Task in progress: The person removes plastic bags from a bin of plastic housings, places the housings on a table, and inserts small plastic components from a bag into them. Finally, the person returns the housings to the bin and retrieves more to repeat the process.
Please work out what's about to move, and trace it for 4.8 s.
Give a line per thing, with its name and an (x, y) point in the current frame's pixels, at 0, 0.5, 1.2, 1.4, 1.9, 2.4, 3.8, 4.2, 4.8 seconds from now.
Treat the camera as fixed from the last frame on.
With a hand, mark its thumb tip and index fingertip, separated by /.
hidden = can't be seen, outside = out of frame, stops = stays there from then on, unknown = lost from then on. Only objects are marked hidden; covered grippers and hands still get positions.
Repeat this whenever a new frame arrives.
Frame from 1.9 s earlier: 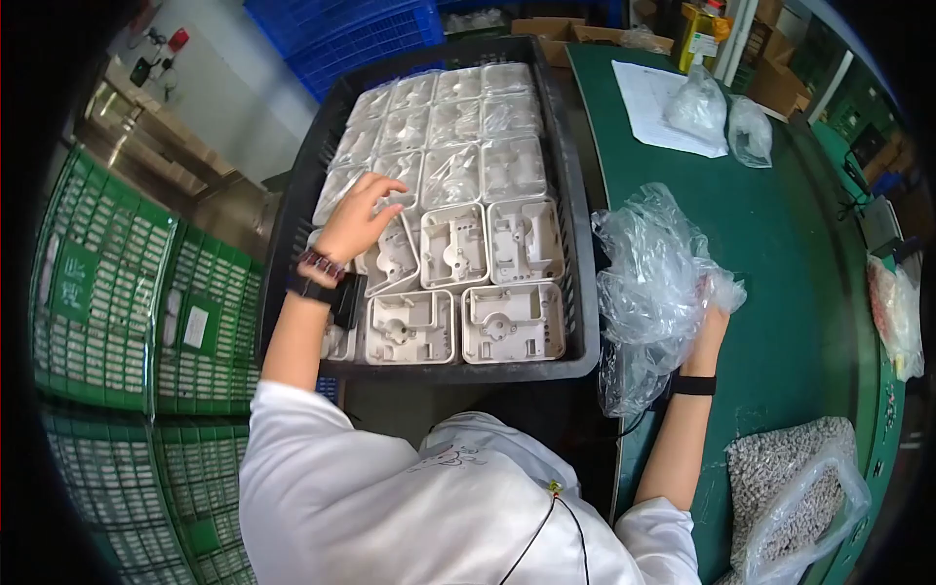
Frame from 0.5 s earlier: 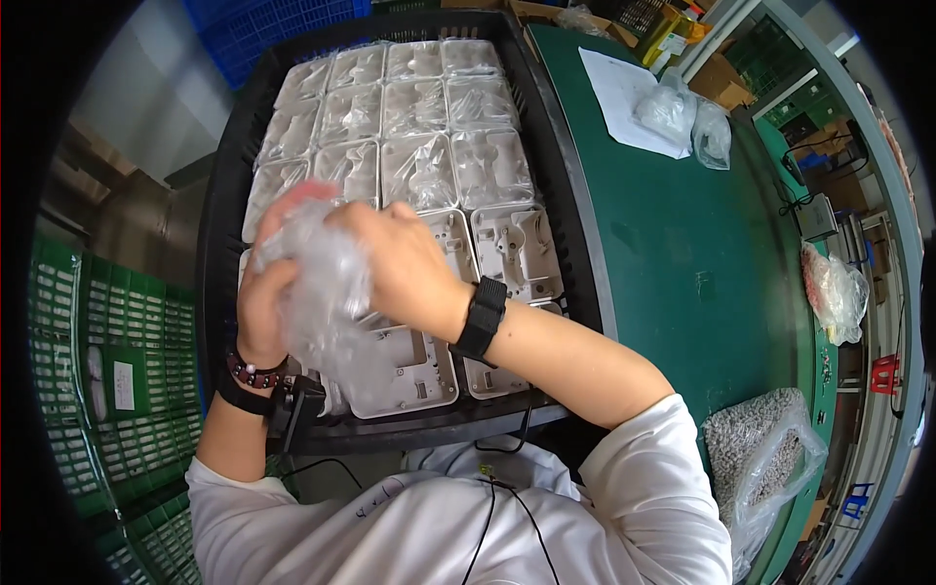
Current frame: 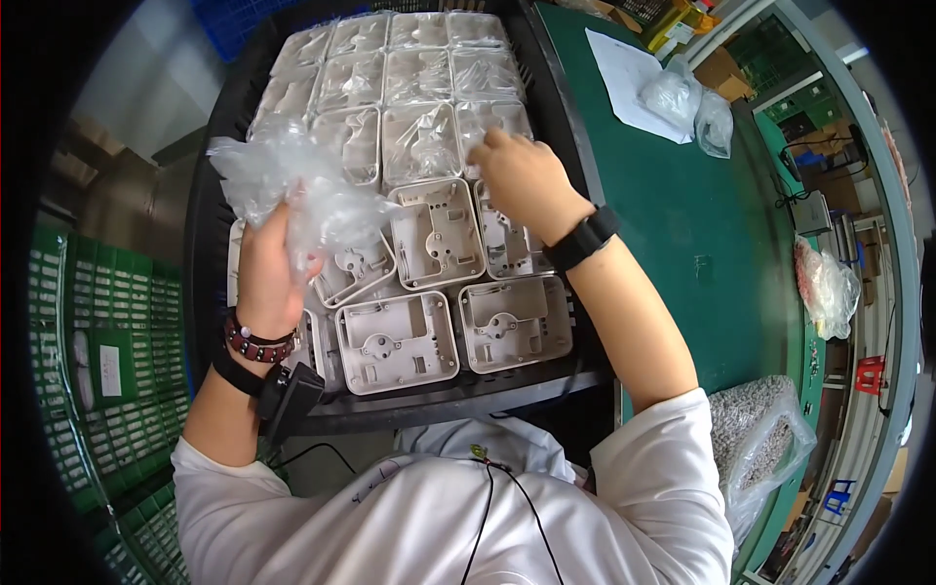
bundle of crumpled clear plastic bags: (300, 187) (322, 206) (324, 196) (301, 177) (415, 277) (427, 328) (431, 352) (386, 332) (344, 395)
clear plastic bag: (420, 143) (420, 143) (420, 143) (420, 143) (420, 143) (420, 143) (415, 163) (400, 114) hidden
white plastic housing: (494, 129) (494, 129) (492, 125) (483, 138) (483, 126) hidden (415, 157) stops
white plastic housing: (420, 143) (420, 143) (420, 143) (420, 143) (420, 143) (420, 143) (420, 143) (407, 146) (278, 167)
left hand: (290, 205)/(309, 189) (306, 211)/(310, 188) (315, 206)/(320, 174) (296, 183)/(305, 165) (393, 286)/(388, 232) (390, 324)/(400, 289) (386, 343)/(407, 311) (344, 331)/(355, 299) (367, 367)/(360, 269)
right hand: (498, 182)/(473, 160) (479, 209)/(478, 199) (475, 175)/(482, 176) (501, 159)/(502, 160) (471, 155)/(477, 139) (458, 130)/(462, 120) (401, 131)/(403, 125) (396, 75)/(401, 70) (263, 373)/(238, 365)

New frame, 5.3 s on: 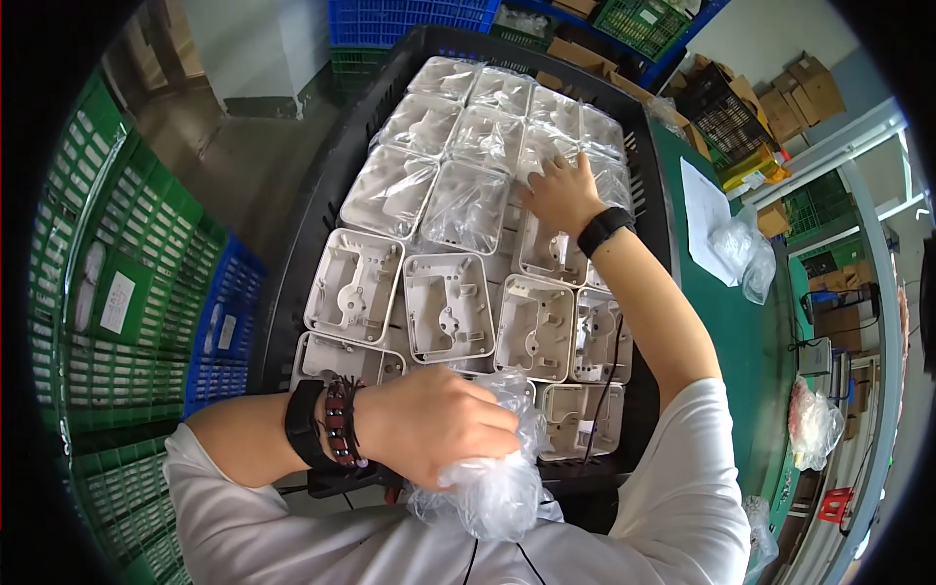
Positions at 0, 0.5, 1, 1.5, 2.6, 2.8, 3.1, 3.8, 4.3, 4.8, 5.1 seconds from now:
bundle of crumpled clear plastic bags: (490, 475) (490, 453) (509, 405) (512, 419) (480, 354) (468, 340) (460, 297) (567, 222) (571, 234) (563, 244) (547, 254)
clear plastic bag: (465, 206) (471, 221) (502, 128) hidden hidden hidden hidden hidden hidden hidden hidden
clear plastic bag: (389, 192) (389, 192) (389, 192) (389, 192) (504, 24) (628, 255) hidden hidden hidden hidden hidden
clear plastic bag: (420, 124) (420, 124) (420, 124) (420, 124) (420, 124) (420, 124) (420, 124) (396, 92) (387, 82) (443, 13) (421, 43)
white plastic housing: (551, 246) (553, 224) (555, 197) stops
left hand: (464, 472)/(485, 450) (473, 445)/(488, 421) (470, 406)/(503, 357) (493, 427)/(514, 382) (481, 377)/(490, 289) (508, 349)/(476, 206) (515, 326)/(483, 196) (432, 81)/(410, 59) (407, 51)/(388, 45) outside (490, 76)/(470, 67)
right hand: (527, 193)/(527, 179) (460, 175)/(454, 169) (540, 60)/(535, 70) (445, 99)/(397, 92) outside (456, 396)/(484, 264) (442, 379)/(490, 243) (563, 218)/(567, 203) (514, 259)/(514, 249) (496, 276)/(493, 269) (482, 281)/(481, 273)

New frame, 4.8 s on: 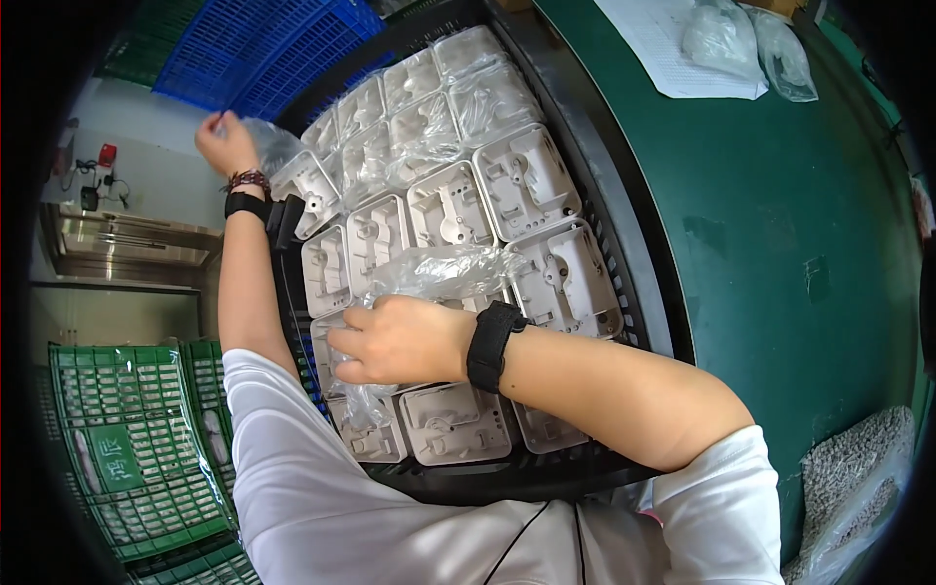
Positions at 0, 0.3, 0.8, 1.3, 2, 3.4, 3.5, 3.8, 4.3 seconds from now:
bundle of crumpled clear plastic bags: (431, 281) (436, 290) (432, 285) (437, 279) (436, 272) (450, 268) stops
clear plastic bag: (272, 146) (292, 166) (280, 160) (331, 79) (301, 100) (375, 80) (373, 80) (379, 74) (395, 79)
clear plastic bag: (493, 105) (493, 105) (493, 105) (493, 105) (493, 105) (493, 105) (493, 105) (479, 93) (462, 79)
left hand: (227, 111)/(219, 114) (351, 138)/(336, 143) (325, 133)/(317, 135) (363, 113)/(371, 108) (348, 90)/(341, 96) (419, 84)/(423, 81) (419, 86)/(424, 84) (425, 85)/(426, 84) (405, 64)/(409, 63)
right hand: (369, 364)/(363, 362) (373, 366)/(369, 362) (365, 369)/(362, 364) (372, 362)/(368, 358) (361, 354)/(356, 350) (383, 334)/(382, 334) stops

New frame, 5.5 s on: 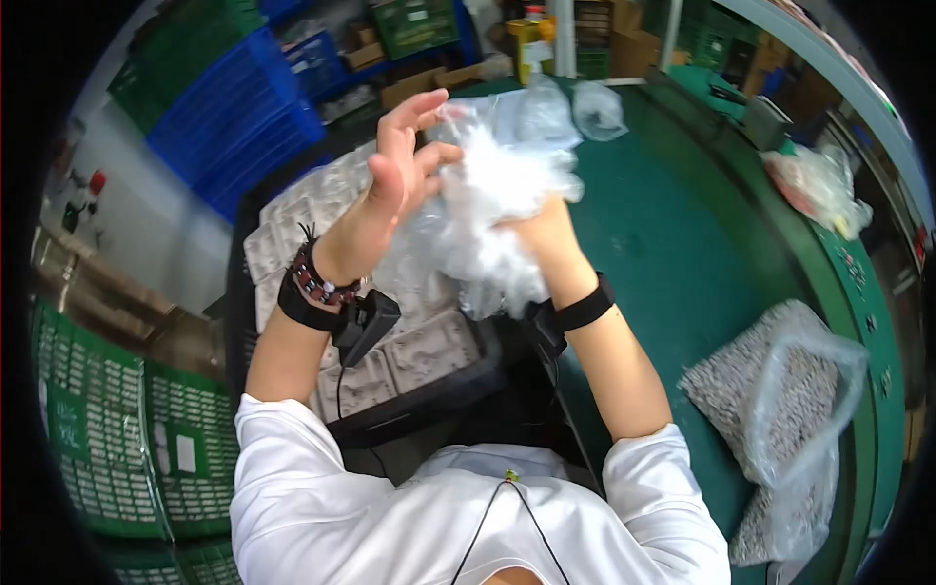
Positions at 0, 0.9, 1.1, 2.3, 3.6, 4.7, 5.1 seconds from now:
bundle of crumpled clear plastic bags: (494, 212) (633, 241) (641, 273) (618, 227) (625, 223) (575, 247) (577, 170)
clear plastic bag: (490, 120) (491, 140) (455, 154) (618, 222) (621, 224) (580, 243) (587, 167)
left hand: (390, 147)/(437, 96) (346, 106)/(349, 114) (402, 151)/(385, 175) (589, 295)/(582, 286) (569, 237)/(574, 214) (531, 270)/(531, 241) (414, 385)/(417, 358)
right hand: (473, 223)/(478, 162) (643, 216)/(640, 205) (666, 312)/(629, 252) (641, 222)/(615, 198) (598, 233)/(581, 208) (563, 277)/(557, 266) (578, 194)/(579, 178)

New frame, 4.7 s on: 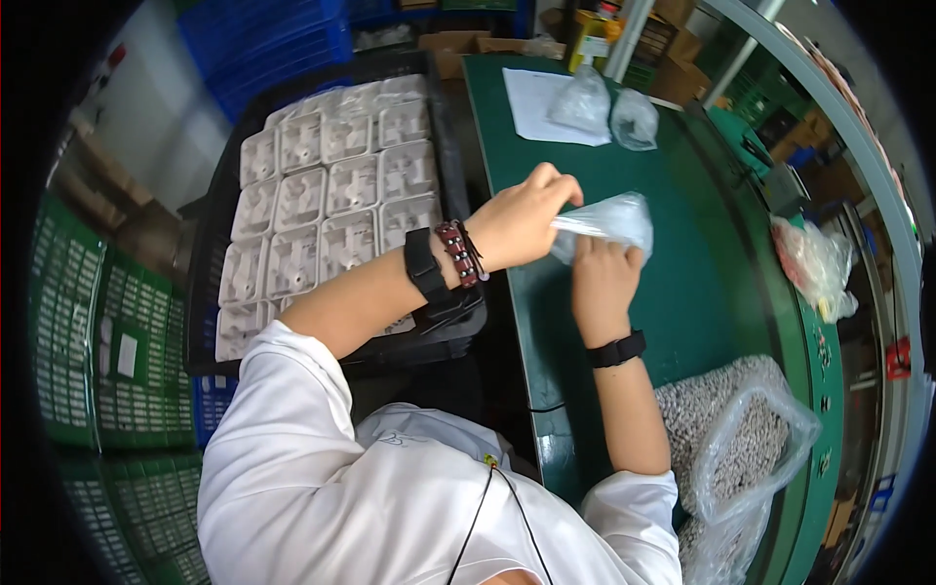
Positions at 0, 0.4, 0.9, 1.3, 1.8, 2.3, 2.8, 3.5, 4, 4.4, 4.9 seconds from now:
bundle of crumpled clear plastic bags: (608, 227) (630, 161) (604, 155) (580, 151) stops
clear plastic bag: (608, 227) (628, 160) hidden hidden hidden hidden hidden hidden hidden hidden hidden
small bunch of clear plastic bags: (404, 91) (404, 91) (404, 91) (424, 108) (442, 108) (439, 99) (394, 100) (383, 91) (360, 51) (406, 95) (425, 103)
white plastic housing: (360, 99) (360, 99) (360, 99) (360, 99) (360, 99) (360, 99) (360, 99) (369, 98) (354, 119) (360, 118) (366, 116)
left hand: (560, 233)/(570, 205) (404, 315)/(416, 287) (305, 401)/(343, 374) (322, 406)/(344, 392) (337, 403)/(338, 399) (336, 403)/(342, 402) (340, 402)/(345, 397) (342, 404)/(346, 398) (344, 411)/(343, 401) (353, 415)/(354, 399) (349, 403)/(352, 397)
right hand: (582, 253)/(580, 240) (616, 182)/(622, 167) (403, 66)/(414, 56) (407, 102)/(412, 94) (420, 97)/(429, 88) (427, 82)/(432, 79) (367, 78)/(371, 70) (378, 57)/(384, 57) (356, 25)/(354, 19) (360, 114)/(366, 108) (369, 113)/(378, 111)

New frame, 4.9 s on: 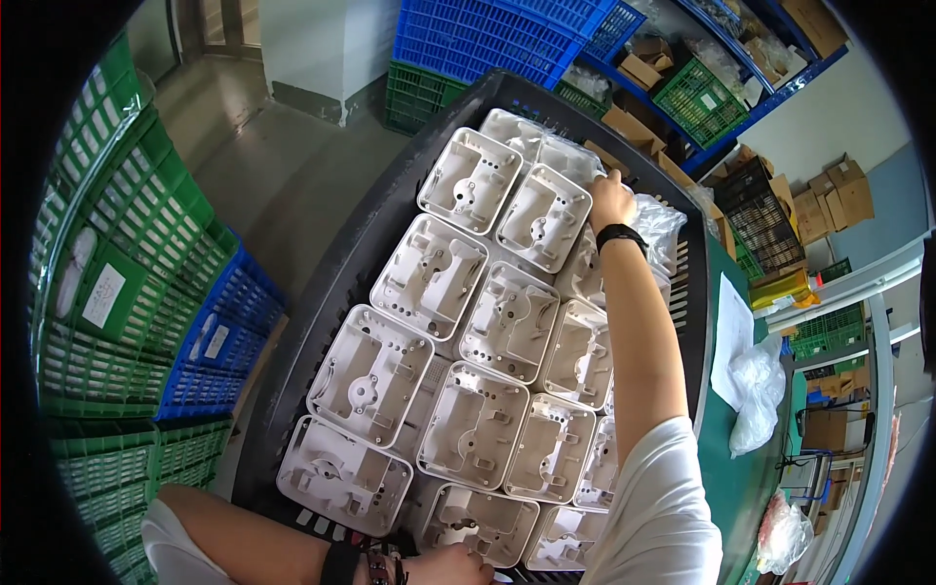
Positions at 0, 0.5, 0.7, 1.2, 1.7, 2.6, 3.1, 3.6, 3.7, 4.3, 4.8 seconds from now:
small bunch of clear plastic bags: (655, 231) (617, 193) (656, 225) (603, 209) (651, 308) (640, 218) (630, 198) (560, 180) (559, 181) (548, 285) (661, 226)
white plastic housing: (567, 161) (567, 161) (566, 161) (574, 196) (586, 263) (580, 275) stops
white plastic housing: (512, 132) (512, 132) (512, 132) (512, 132) (512, 132) (512, 132) (527, 151) (505, 157) (496, 166) (463, 260) (466, 268)
left hand: outside outside outside/(477, 583) outside/(476, 584) outside/(477, 584) outside outside outside outside outside/(471, 580) outside/(466, 566)
right hand: (590, 184)/(597, 187) (622, 141)/(630, 147) (592, 175)/(609, 180) (624, 182)/(635, 193) (631, 281)/(632, 262) (558, 186)/(550, 161) (554, 185)/(544, 177) (572, 147)/(569, 139) (561, 153)/(563, 146) (516, 252)/(520, 240) (720, 215)/(740, 224)

